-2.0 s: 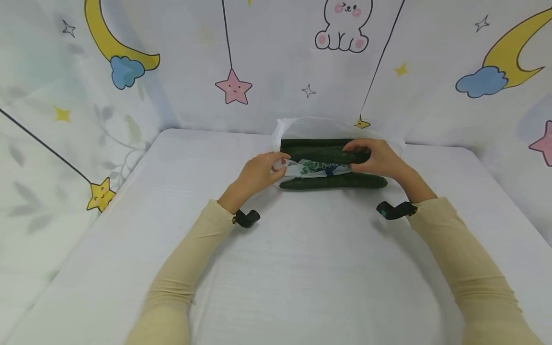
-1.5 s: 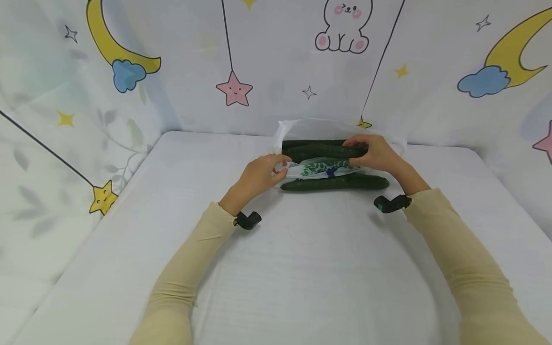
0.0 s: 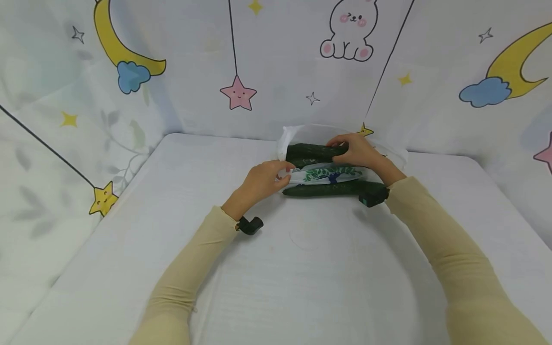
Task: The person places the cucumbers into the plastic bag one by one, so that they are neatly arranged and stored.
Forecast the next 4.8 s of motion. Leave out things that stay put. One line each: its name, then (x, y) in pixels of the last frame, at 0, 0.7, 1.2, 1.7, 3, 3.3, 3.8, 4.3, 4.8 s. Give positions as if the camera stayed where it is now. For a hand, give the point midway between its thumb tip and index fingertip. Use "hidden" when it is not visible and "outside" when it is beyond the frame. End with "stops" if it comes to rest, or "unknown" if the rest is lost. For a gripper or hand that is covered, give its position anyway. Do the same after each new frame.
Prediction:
right hand: (333, 153) (330, 151) (327, 149) (327, 149) (323, 148) stops

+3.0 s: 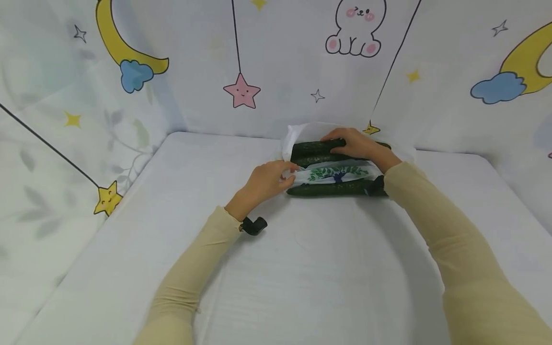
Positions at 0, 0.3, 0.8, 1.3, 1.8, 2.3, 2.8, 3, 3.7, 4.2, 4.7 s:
right hand: (328, 147) (328, 146) (328, 145) (327, 146) (328, 146) (326, 148) (328, 153) (329, 154) (337, 165) (342, 172) (346, 179)

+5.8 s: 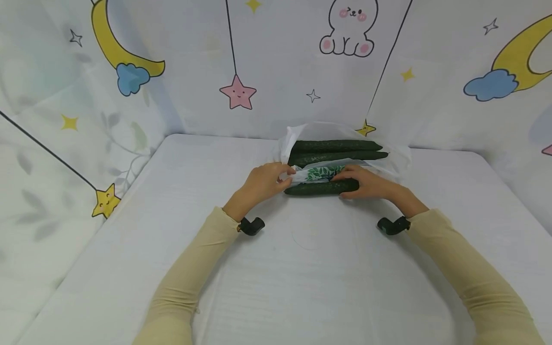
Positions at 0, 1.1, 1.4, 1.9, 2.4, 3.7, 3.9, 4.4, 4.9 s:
dark green cucumber: (335, 188) (335, 188) (338, 182) (340, 172) (338, 166) (332, 150) stops
right hand: (338, 189) (341, 189) (346, 184) (350, 174) (349, 167) (330, 152) (329, 151) stops

